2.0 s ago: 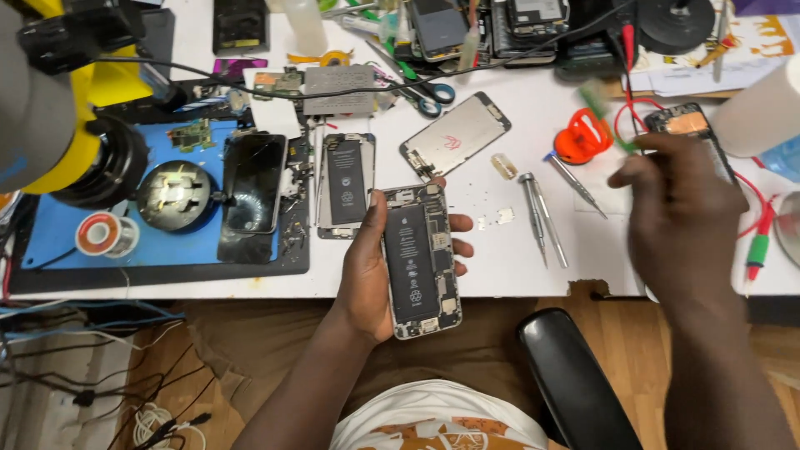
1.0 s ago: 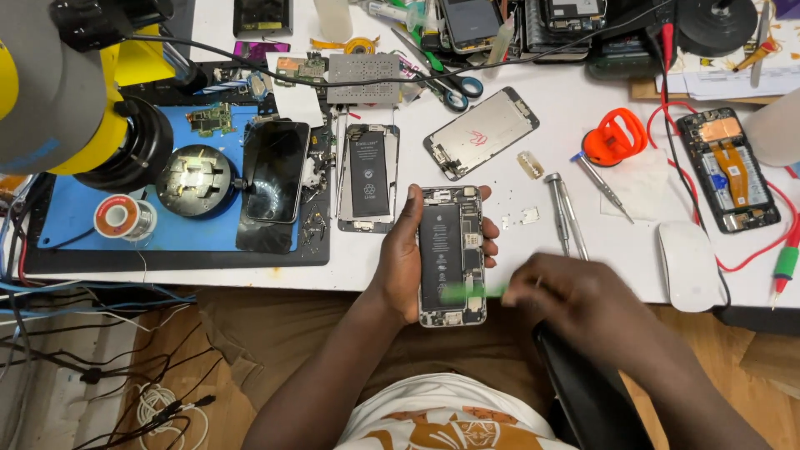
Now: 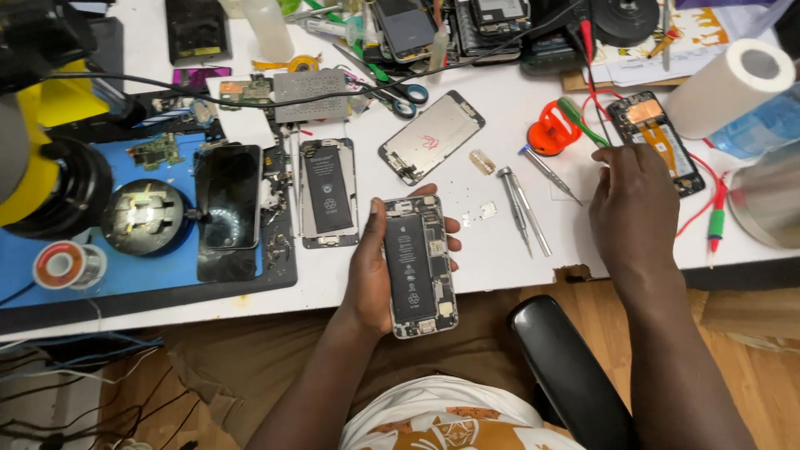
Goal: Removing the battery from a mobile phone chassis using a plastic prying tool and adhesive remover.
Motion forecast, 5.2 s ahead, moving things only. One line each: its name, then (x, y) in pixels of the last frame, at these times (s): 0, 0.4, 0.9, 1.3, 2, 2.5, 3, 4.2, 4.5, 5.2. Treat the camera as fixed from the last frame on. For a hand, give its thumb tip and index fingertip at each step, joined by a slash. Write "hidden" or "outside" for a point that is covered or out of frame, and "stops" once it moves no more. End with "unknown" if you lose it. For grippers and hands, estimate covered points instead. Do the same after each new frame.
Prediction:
open phone chassis: (420, 266) (416, 271) (419, 271) (426, 288) (424, 274) (427, 272) (425, 272) (418, 278) (416, 276) (419, 286)
black phone battery: (409, 267) (408, 275) (411, 276) (417, 293) (415, 278) (417, 275) (417, 275) (409, 278) (409, 275) (411, 286)
green toothbrush: (595, 138) (517, 175) stops
green plastic prying tool: hidden hidden hidden hidden hidden hidden hidden (477, 180) (472, 206) (473, 181)
silver precision screwdriver: (516, 211) (511, 200) (535, 188) (530, 195) (518, 210) stops
left hand: (376, 203)/(435, 191) (398, 215)/(434, 198) (422, 229)/(418, 211) (434, 229)/(421, 209) (429, 231)/(425, 219) (433, 231)/(429, 218) (428, 225)/(424, 215) (397, 211)/(452, 201) (401, 211)/(453, 203) (407, 220)/(463, 229)
right hand: (610, 170)/(600, 156) (513, 212)/(526, 190) (526, 183)/(535, 176) (314, 200)/(298, 205) (366, 8)/(370, 25) (340, 20)/(354, 13) (320, 29)/(337, 13) (456, 194)/(451, 219) (447, 217)/(439, 227) (461, 189)/(453, 207)

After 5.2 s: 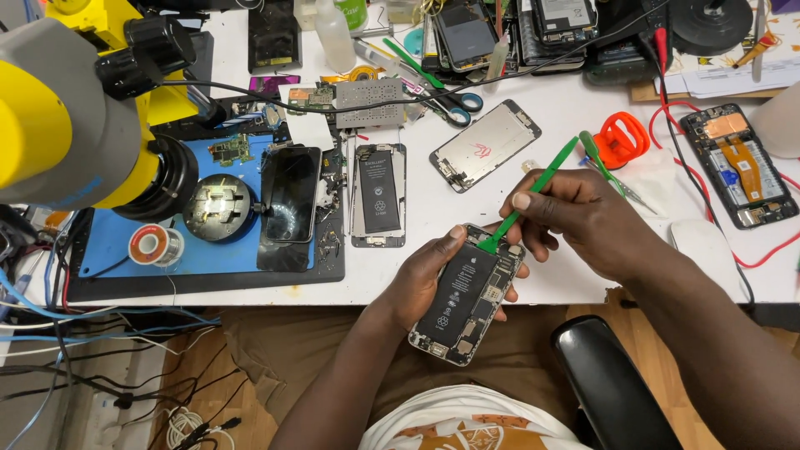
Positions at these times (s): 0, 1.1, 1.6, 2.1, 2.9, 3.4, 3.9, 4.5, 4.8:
open phone chassis: (466, 295) (460, 310) (459, 314) (454, 304) (462, 305) (460, 309) (462, 312) (471, 310) (475, 307)
black phone battery: (458, 294) (449, 312) (447, 315) (442, 307) (450, 307) (449, 310) (451, 313) (458, 312) (462, 309)
green plastic prying tool: (530, 194) (460, 193) (442, 191) (423, 185) (447, 182) stops
translucent squeeze bottle: (335, 37) (335, 37) (329, 32) (382, 75) (542, 206) (538, 221) (553, 211) (573, 110) (573, 100)
left hand: (459, 229)/(516, 242) (463, 240)/(489, 240) (446, 232)/(481, 237) (424, 214)/(472, 225) (446, 213)/(485, 230) (448, 214)/(486, 233) (451, 217)/(486, 235) (453, 224)/(488, 236) (453, 224)/(488, 232)
right hand: (517, 201)/(507, 219) (459, 23)/(440, 64) (317, 46)/(339, 5) unknown

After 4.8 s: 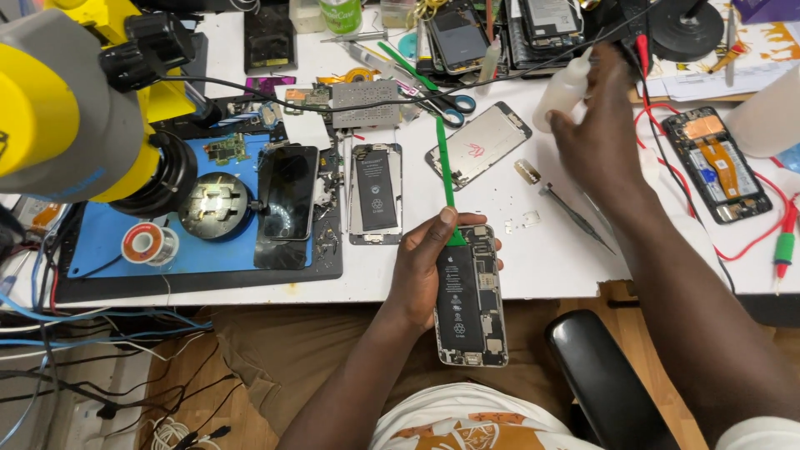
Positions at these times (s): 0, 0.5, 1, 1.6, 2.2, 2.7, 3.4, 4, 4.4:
open phone chassis: (471, 296) (475, 298) (470, 223) (463, 233) (457, 233) (458, 231) (459, 235) (473, 243) (466, 239)
black phone battery: (459, 299) (465, 296) (461, 231) (457, 241) (454, 244) (454, 242) (454, 246) (461, 252) (461, 249)
green plastic prying tool: (446, 179) (477, 167) (518, 175) (514, 186) (513, 189) (514, 184) (517, 189) (567, 224) (564, 222)
left hand: (450, 215)/(482, 224) (464, 204)/(486, 198) (497, 229)/(467, 165) (486, 236)/(449, 186) (482, 240)/(454, 220) (484, 234)/(436, 226) (480, 243)/(436, 236) (479, 253)/(452, 225) (484, 250)/(449, 236)
right hand: (555, 111)/(600, 53) (471, 181)/(461, 176) (492, 186)/(491, 179) (489, 199)/(485, 198) (487, 200)/(475, 205) (488, 199)/(479, 203) (490, 203)/(482, 208) (521, 223)/(524, 218) (512, 225)/(536, 218)

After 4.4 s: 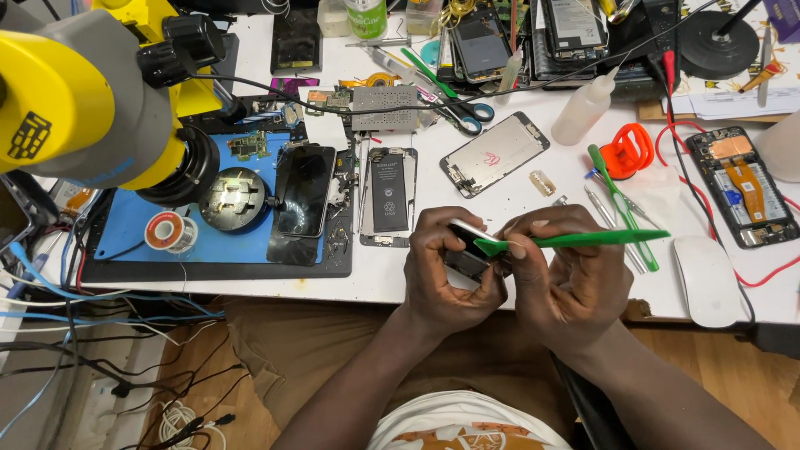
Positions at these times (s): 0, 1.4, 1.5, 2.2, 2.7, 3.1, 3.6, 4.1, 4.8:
open phone chassis: (472, 250) (454, 230) (448, 211) (452, 198) (437, 201) (434, 202) (438, 202) (437, 205) (474, 206)
black phone battery: (466, 260) (441, 234) (437, 221) (442, 208) (429, 209) (422, 210) (424, 207) (421, 210) (419, 228)
green plastic prying tool: (571, 240) (581, 241) (600, 235) (539, 221) (514, 231) (513, 219) (516, 212) (511, 224) (602, 180)
left hand: (489, 262)/(455, 246) (465, 240)/(428, 215) (441, 206)/(411, 187) (447, 203)/(409, 172) (461, 195)/(403, 177) (447, 199)/(395, 179) (445, 205)/(399, 177) (439, 218)/(400, 173) (410, 210)/(425, 156)
right hand: (518, 239)/(543, 234) (547, 236)/(551, 230) (567, 229)/(568, 225) (513, 213)/(524, 216) (489, 223)/(499, 226) (490, 219)/(500, 221) (492, 211)/(499, 215) (490, 218)/(498, 221) (594, 169)/(568, 179)

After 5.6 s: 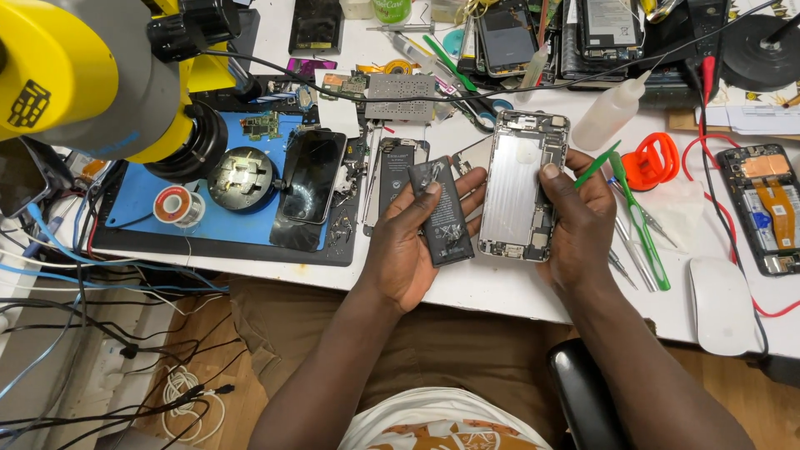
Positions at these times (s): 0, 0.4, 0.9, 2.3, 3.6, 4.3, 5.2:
open phone chassis: (524, 186) (521, 189) (521, 190) (493, 232) (497, 255) (466, 283) (472, 280)
black phone battery: (441, 211) (460, 221) (465, 228) hidden hidden (436, 233) (436, 233)
green plastic prying tool: (590, 171) (587, 173) (586, 174) (578, 203) (584, 234) (612, 190) (617, 211)
left hand: (445, 197)/(455, 160) (467, 223)/(467, 180) (477, 233)/(482, 184) (465, 227)/(468, 199) (475, 249)/(474, 209) (455, 271)/(448, 222) (455, 270)/(429, 250)
right hand: (550, 167)/(553, 151) (548, 170)/(550, 154) (547, 173)/(549, 154) (534, 210)/(519, 184) (540, 244)/(531, 221) (639, 206)/(629, 186) (475, 294)/(478, 275)

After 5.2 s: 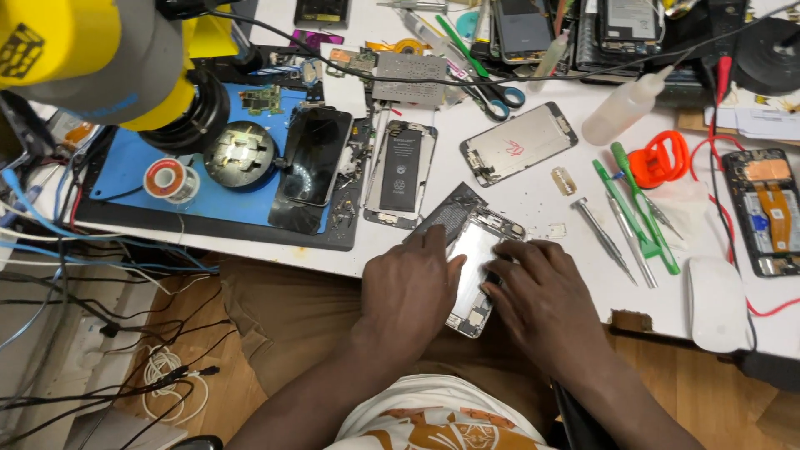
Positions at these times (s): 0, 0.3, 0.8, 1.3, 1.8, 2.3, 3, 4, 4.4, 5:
open phone chassis: (480, 271) (479, 272) (484, 281) (488, 275) (488, 293) (488, 277) (493, 277) (500, 277) (501, 270) (513, 275)
black phone battery: (448, 217) (448, 217) (448, 217) (437, 251) (445, 235) (445, 255) stops
left hand: (461, 260)/(437, 239) (446, 258)/(441, 251) (449, 278)/(432, 270) (449, 281)/(442, 237) (461, 291)/(450, 251) (418, 170)/(418, 178) (403, 89)/(425, 60) (402, 70)/(440, 29) outside unknown
right hand: (484, 286)/(488, 266) (491, 285)/(489, 267) (514, 292)/(499, 271) (515, 286)/(492, 260) (464, 255)/(460, 233) (479, 240)/(476, 231) (486, 236)/(484, 231) (485, 233)/(485, 227) (491, 222)/(484, 219) (495, 225)/(495, 225)

